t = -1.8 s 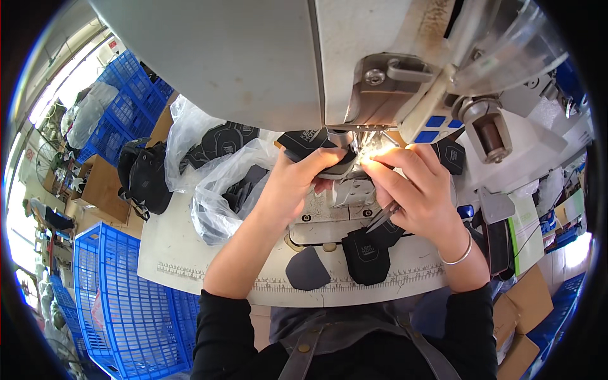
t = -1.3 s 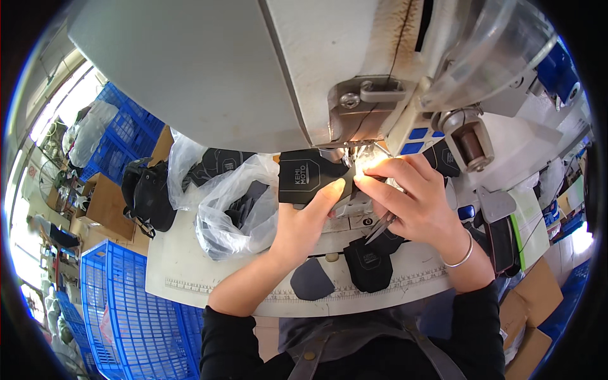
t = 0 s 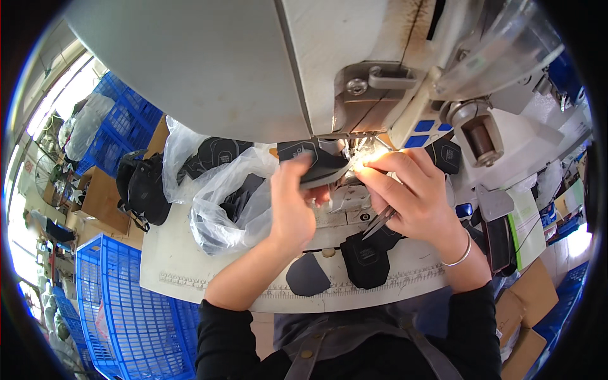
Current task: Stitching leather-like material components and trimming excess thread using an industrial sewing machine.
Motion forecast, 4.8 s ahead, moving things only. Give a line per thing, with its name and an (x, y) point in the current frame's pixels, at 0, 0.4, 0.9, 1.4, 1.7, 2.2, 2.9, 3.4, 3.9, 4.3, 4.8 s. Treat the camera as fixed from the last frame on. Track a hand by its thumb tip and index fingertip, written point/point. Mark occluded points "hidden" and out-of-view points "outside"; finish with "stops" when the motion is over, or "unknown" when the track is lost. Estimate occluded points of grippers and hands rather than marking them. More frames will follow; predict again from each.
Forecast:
black leather-like piece with KEMI MOTO logo: (312, 163) (321, 189) (320, 186) (322, 185) (322, 183) (322, 179) (320, 176) (329, 177) (328, 177) (328, 177) (334, 169)
metal thread snips: (379, 221) (380, 223) (383, 222) (381, 220) (380, 222) (379, 222) (378, 222) (396, 216) (383, 224) (384, 224) (412, 186)
left hand: (310, 155)/(324, 155) (325, 168)/(333, 160) (336, 169)/(339, 157) (338, 167)/(340, 156) (336, 163)/(339, 153) (331, 155)/(338, 148) (329, 157)/(336, 150) (340, 181)/(343, 176) (345, 187)/(344, 176) (347, 188)/(343, 176) (305, 189)/(280, 146)
right hand: (383, 188)/(366, 174) (384, 190)/(368, 177) (383, 184)/(367, 175) (385, 185)/(369, 173) (385, 188)/(367, 173) (385, 188)/(366, 172) (380, 192)/(367, 171) (390, 186)/(380, 177) (379, 193)/(375, 189) (379, 192)/(376, 187) (381, 177)/(381, 170)

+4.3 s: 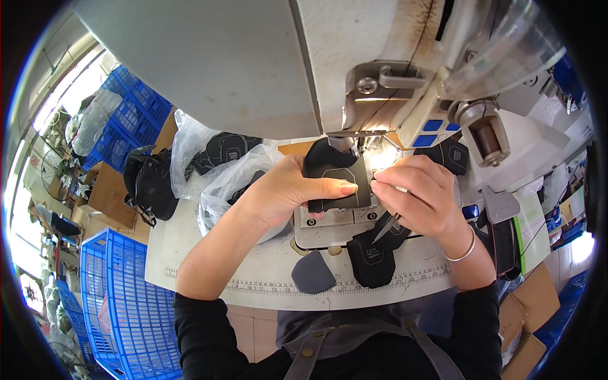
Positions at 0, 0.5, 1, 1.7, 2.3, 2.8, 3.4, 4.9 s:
black leather-like piece with KEMI MOTO logo: (335, 175) (342, 167) (346, 171) (344, 179) (339, 165) stops
metal thread snips: (390, 223) (418, 185) (415, 189) (414, 195) (396, 216) (394, 219) (389, 223) (391, 225)
left hand: (354, 186)/(351, 174) (312, 186)/(289, 143) (338, 183)/(337, 165) (323, 189)/(333, 164) (335, 189)/(350, 173) (338, 184)/(351, 173) (345, 196)/(352, 186) (342, 198)/(350, 183)
right hand: (386, 191)/(383, 185) (388, 176)/(389, 169) (384, 173)/(387, 165) (381, 174)/(384, 168) (377, 185)/(379, 175) (383, 186)/(388, 180) (386, 192)/(385, 184) (383, 191)/(381, 183)

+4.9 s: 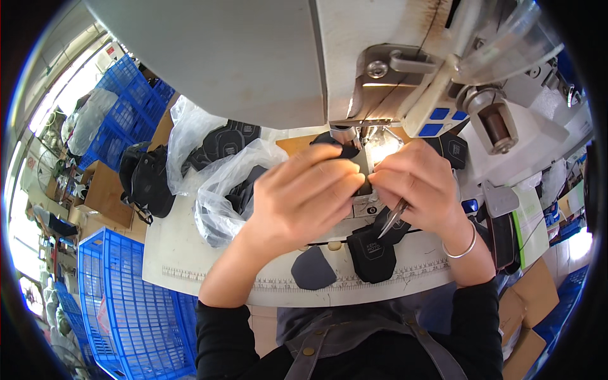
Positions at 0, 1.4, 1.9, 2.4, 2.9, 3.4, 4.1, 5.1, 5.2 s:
black leather-like piece with KEMI MOTO logo: (342, 159) (339, 159) (340, 158) (337, 152) stops
metal thread snips: (393, 218) (382, 224) (380, 224) (381, 217) (384, 215) (405, 214) (389, 205) stops
right hand: (385, 184)/(383, 175) (385, 188)/(383, 181) (386, 186)/(383, 179) (386, 183)/(381, 174) (388, 181)/(381, 167) (400, 181)/(392, 160) (388, 176)/(385, 162) stops

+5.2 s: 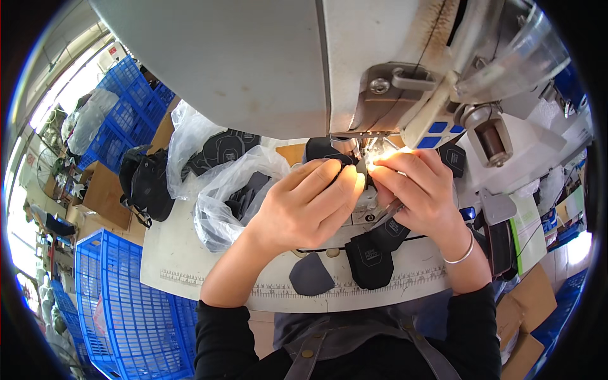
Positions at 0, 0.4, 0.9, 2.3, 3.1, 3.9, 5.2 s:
black leather-like piece with KEMI MOTO logo: (337, 157) (333, 152) (326, 147) stops
metal thread snips: (387, 213) (386, 210) (395, 211) (390, 215) (437, 222) (501, 215) (390, 212)
left hand: (342, 193)/(354, 180) (340, 190)/(356, 171) (344, 180)/(355, 169) (340, 171)/(347, 160) (343, 172)/(343, 162) (343, 168)/(347, 161) (339, 175)/(349, 166)
right hand: (386, 186)/(381, 170) (388, 185)/(380, 164) (393, 187)/(381, 169) (394, 186)/(382, 163) (434, 191)/(425, 171) (496, 209)/(504, 214) (389, 185)/(376, 168)

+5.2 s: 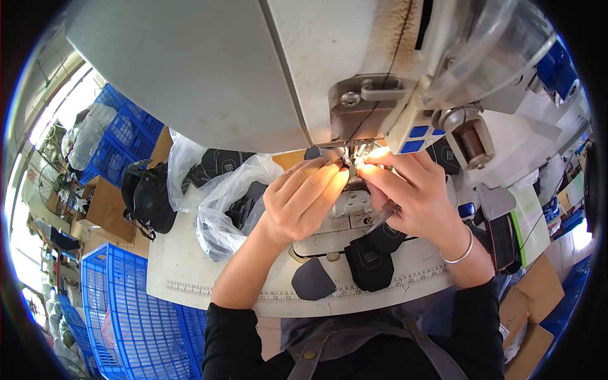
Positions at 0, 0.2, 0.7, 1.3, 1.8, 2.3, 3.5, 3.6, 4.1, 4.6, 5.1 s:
black leather-like piece with KEMI MOTO logo: (314, 153) (313, 154) (313, 151) (315, 150) (309, 156) (301, 162) (366, 282) (364, 286) (361, 283) (358, 287) (359, 288)
metal thread snips: (384, 215) (382, 217) (380, 218) (379, 219) (378, 218) (387, 216) (425, 272) (428, 273) (414, 290) (403, 275) (395, 267)
left hand: (331, 182)/(339, 172) (332, 184)/(337, 171) (332, 178)/(336, 168) (334, 172)/(332, 165) (334, 170)/(333, 163) (308, 190)/(309, 180) (338, 273)/(355, 282) (339, 274)/(356, 283) (356, 292)/(363, 276) (355, 298)/(364, 283) (358, 299)/(367, 284)
right hand: (382, 188)/(367, 173) (383, 191)/(365, 176) (385, 191)/(365, 173) (384, 190)/(365, 172) (382, 188)/(367, 171) (384, 188)/(375, 177) (393, 272)/(400, 255) (396, 275)/(401, 261) (387, 299)/(394, 287) (391, 280)/(394, 256) (387, 273)/(390, 249)

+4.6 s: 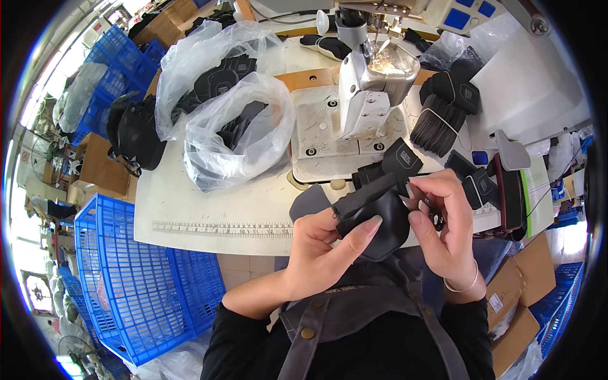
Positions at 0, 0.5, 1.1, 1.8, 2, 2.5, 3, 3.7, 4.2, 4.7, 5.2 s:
black leather-like piece with KEMI MOTO logo: (374, 218) (376, 218) (378, 202) (376, 210) (384, 220) (363, 221) (361, 224) (362, 223) (366, 220) (197, 95) (312, 181)
metal thread snips: (426, 208) (418, 197) (444, 220) (450, 207) (444, 195) (433, 221) (429, 226) (429, 219) (428, 217) (435, 218) (425, 225)
left hand: (371, 231)/(382, 212) (375, 232)/(385, 214) (361, 235)/(387, 205) (375, 252)/(368, 260) (383, 262)/(371, 235) (369, 229)/(369, 210) (369, 233)/(372, 217) (363, 228)/(372, 213) (372, 232)/(376, 203) (201, 83)/(199, 76) (318, 175)/(309, 152)
right hand: (411, 214)/(417, 183) (408, 204)/(413, 173) (415, 233)/(419, 203) (414, 212)/(413, 210) (414, 198)/(412, 196) (405, 224)/(404, 220) (396, 231)/(398, 226) (398, 224)/(398, 223) (401, 220)/(400, 219) (410, 221)/(405, 222) (403, 230)/(398, 231)

